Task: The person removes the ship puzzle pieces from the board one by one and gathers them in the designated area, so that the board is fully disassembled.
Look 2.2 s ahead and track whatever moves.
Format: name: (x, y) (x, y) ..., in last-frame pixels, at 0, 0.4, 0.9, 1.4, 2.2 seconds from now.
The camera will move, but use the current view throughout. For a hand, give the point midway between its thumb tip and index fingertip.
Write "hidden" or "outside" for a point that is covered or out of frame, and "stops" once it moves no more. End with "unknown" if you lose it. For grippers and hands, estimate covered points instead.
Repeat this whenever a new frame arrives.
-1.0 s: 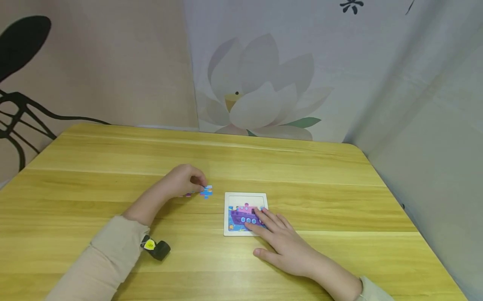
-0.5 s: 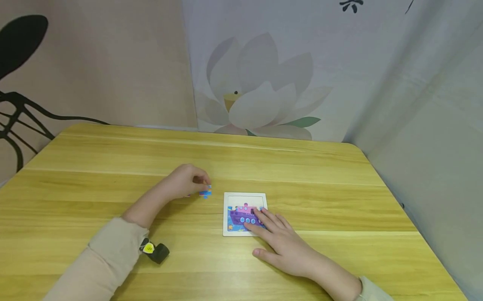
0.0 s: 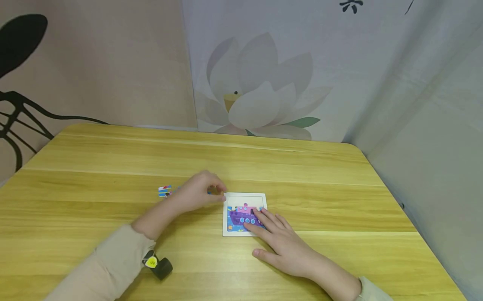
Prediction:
left hand: (222, 196) (227, 204) (228, 210) stops

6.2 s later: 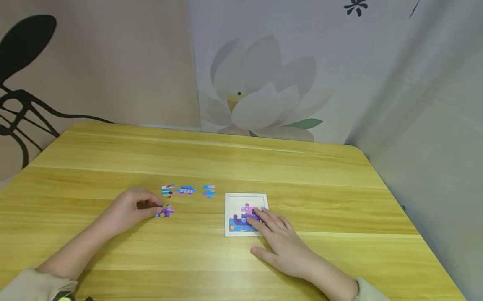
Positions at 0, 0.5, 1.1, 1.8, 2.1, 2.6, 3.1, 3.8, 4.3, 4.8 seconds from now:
left hand: (157, 209) (158, 203) (180, 201) (216, 204) (228, 204) (241, 208) (243, 211) (242, 211) stops

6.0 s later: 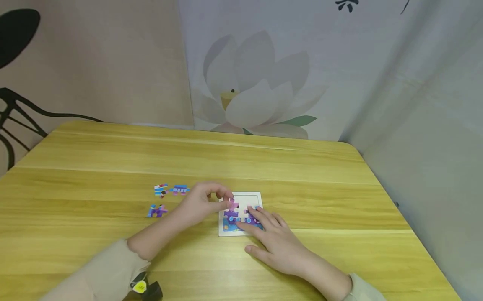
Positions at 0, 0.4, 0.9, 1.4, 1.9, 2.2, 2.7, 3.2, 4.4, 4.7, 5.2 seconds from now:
pink and purple puzzle piece: (232, 210) (220, 213) (206, 212) (189, 210) (182, 210) (178, 209) (176, 211) stops
left hand: (229, 202) (218, 206) (203, 205) (187, 204) (180, 203) (177, 203) (175, 204) (173, 206) (178, 201) (186, 205) (199, 209)

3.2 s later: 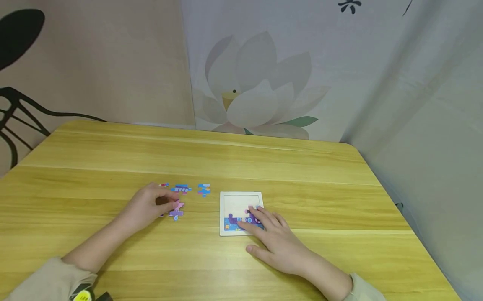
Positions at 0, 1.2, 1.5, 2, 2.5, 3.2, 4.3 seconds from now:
left hand: (174, 205) (179, 200) (187, 204) (200, 208) (213, 210) (222, 212) (242, 208)

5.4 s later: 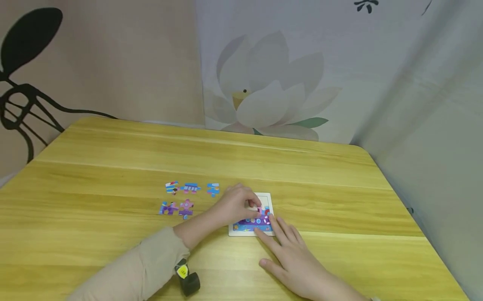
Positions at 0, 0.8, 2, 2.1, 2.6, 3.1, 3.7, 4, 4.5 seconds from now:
puzzle piece with red lifebuoy: (263, 213) (264, 214) (254, 205) (247, 203) (219, 202) (212, 208) stops
left hand: (257, 212) (257, 213) (246, 201) (240, 199) (213, 199) (205, 206) (204, 208) (211, 204) (226, 212)

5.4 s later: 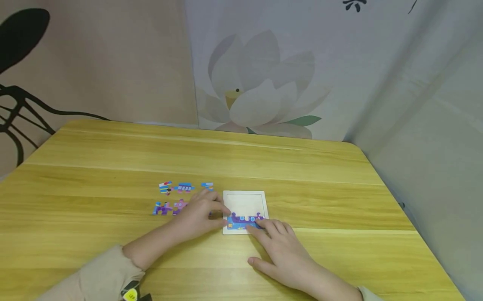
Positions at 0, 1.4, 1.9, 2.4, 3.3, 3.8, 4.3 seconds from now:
blue sea corner puzzle piece: (233, 222) (233, 219) (226, 220) (206, 224) (180, 231) (165, 236) (155, 235)
left hand: (225, 220) (225, 219) (219, 219) (199, 222) (172, 228) (158, 232) (148, 230)

